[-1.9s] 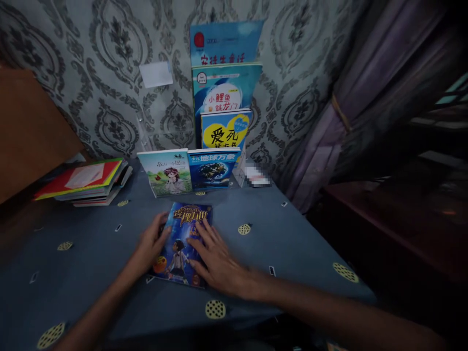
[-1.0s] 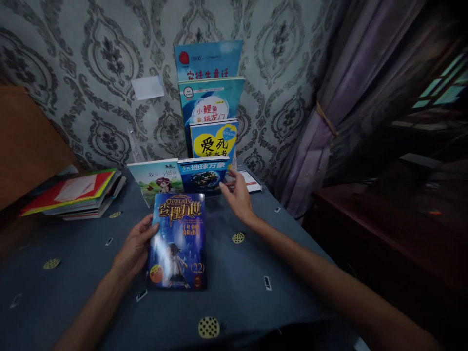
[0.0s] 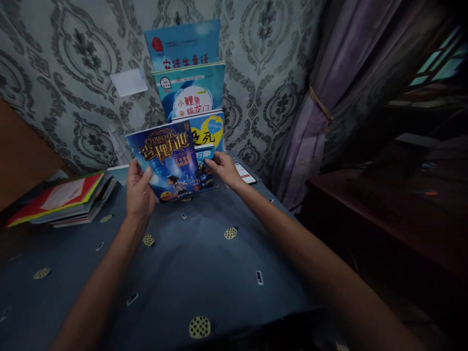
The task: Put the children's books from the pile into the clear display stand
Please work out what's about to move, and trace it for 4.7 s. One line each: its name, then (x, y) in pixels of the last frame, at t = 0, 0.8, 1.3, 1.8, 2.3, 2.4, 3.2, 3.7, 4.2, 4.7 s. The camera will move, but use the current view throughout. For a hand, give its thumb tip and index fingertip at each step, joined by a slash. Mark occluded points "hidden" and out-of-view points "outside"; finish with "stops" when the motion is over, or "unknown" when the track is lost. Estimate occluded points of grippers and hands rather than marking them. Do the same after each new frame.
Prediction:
dark blue book with gold title: (167, 163) (183, 151) (188, 155) (195, 160) (194, 170) (195, 170) (203, 168) stops
left hand: (154, 166)/(146, 155) (168, 159)/(161, 147) (174, 159)/(171, 151) (179, 162)/(176, 159) (178, 176)/(173, 168) (178, 177)/(174, 171) (187, 174)/(186, 175) (189, 175)/(189, 176) (189, 176)/(186, 163) (187, 178)/(181, 157)
right hand: (202, 159)/(207, 161) (208, 170)/(211, 161) (209, 169)/(211, 159) (212, 171)/(212, 160) (211, 171)/(211, 160) (211, 171)/(211, 161) (219, 167)/(219, 159) (222, 165)/(224, 158) (220, 165)/(221, 157) (218, 165)/(220, 155)

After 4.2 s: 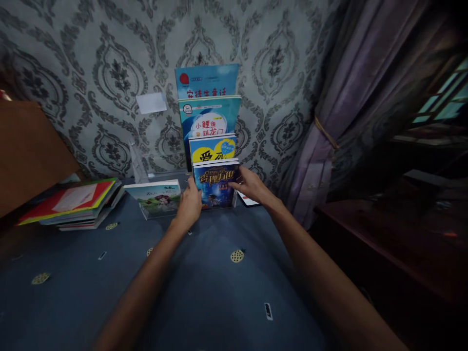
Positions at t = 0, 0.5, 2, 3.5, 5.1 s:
left hand: (198, 192)/(196, 179) (197, 193)/(193, 172) (197, 197)/(191, 173) (197, 196)/(190, 170) (197, 198)/(191, 174)
right hand: (230, 184)/(231, 176) (227, 184)/(230, 174) (225, 185)/(228, 175) (206, 180)/(202, 165) (228, 186)/(231, 174)

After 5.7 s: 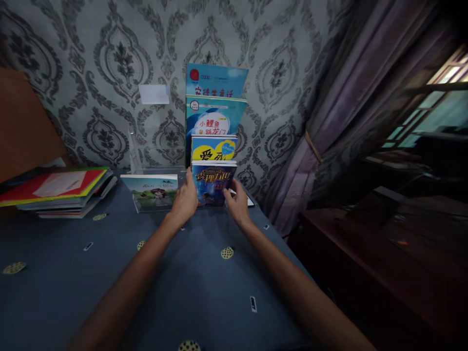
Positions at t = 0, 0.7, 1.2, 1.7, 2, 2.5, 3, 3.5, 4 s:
left hand: (195, 191)/(189, 166) (195, 204)/(192, 182) (196, 204)/(193, 184) (199, 184)/(189, 161) (199, 184)/(191, 159) (199, 184)/(192, 158) (200, 188)/(189, 163) (188, 236)/(195, 215) (183, 225)/(188, 209)
right hand: (224, 188)/(226, 176) (225, 192)/(228, 180) (223, 194)/(226, 183) (231, 167)/(230, 160) (231, 166)/(231, 160) (230, 166)/(230, 160) (232, 166)/(235, 158) (229, 195)/(227, 193) (224, 208)/(220, 203)

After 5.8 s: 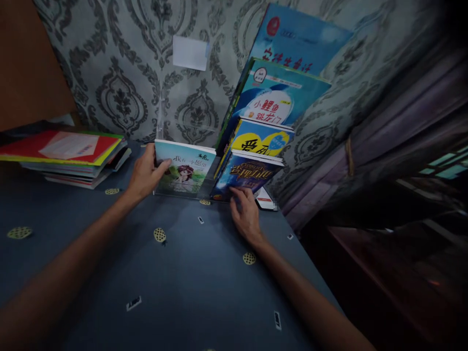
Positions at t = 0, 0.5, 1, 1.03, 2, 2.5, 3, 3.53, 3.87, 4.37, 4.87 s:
right hand: (233, 198)/(226, 189) (231, 199)/(226, 192) (233, 200)/(228, 193) (234, 200)/(228, 193) (268, 179)/(271, 168) (259, 179)/(263, 170) (255, 183)/(257, 176) (255, 184)/(256, 178) (259, 186)/(262, 177) (235, 207)/(231, 207) (204, 215)/(197, 207)

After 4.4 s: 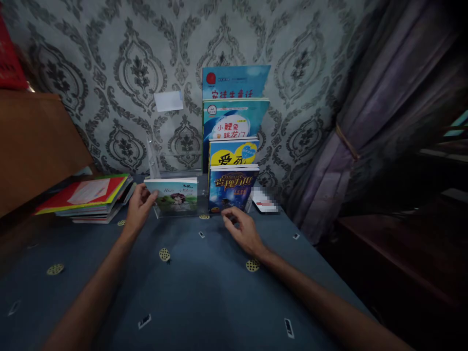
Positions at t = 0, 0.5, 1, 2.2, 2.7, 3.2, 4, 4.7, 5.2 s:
red book with pale text panel: (84, 193) (84, 193) (84, 193) (84, 193) (84, 193) (82, 195) (84, 202) (121, 261) (180, 264)
left hand: (157, 191)/(154, 185) (163, 191)/(164, 190) (160, 191)/(161, 186) (155, 198)/(160, 192) (140, 205)/(150, 194) (114, 200)/(100, 189) (95, 218)/(105, 206) (139, 280)/(153, 265) (208, 279)/(216, 265)
right hand: (224, 217)/(221, 217) (200, 229)/(194, 224) (202, 227)/(197, 222) (202, 228)/(198, 227) (200, 226)/(198, 228) (200, 227)/(197, 228) (201, 228)/(195, 229) (202, 234)/(197, 232) (210, 240)/(206, 233)

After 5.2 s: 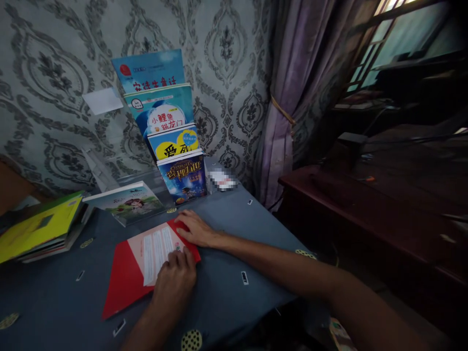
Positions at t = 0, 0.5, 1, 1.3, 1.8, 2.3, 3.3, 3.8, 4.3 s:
red book with pale text panel: (151, 261) (188, 251) (195, 244) (194, 246) (189, 248) (194, 250) (202, 245) (206, 240) (208, 239)
left hand: (179, 264)/(186, 249) (229, 249)/(224, 236) (232, 248)/(232, 239) (233, 248)/(232, 239) (229, 254)/(228, 242) (169, 237)/(176, 228) (182, 231)/(186, 224) (181, 234)/(186, 224) (185, 233)/(190, 222)
right hand: (177, 229)/(173, 225) (204, 220)/(198, 215) (207, 219)/(202, 216) (207, 220)/(201, 215) (206, 218)/(201, 210) (206, 218)/(203, 213) (192, 245)/(185, 230) (216, 229)/(207, 211) (216, 227)/(208, 214)

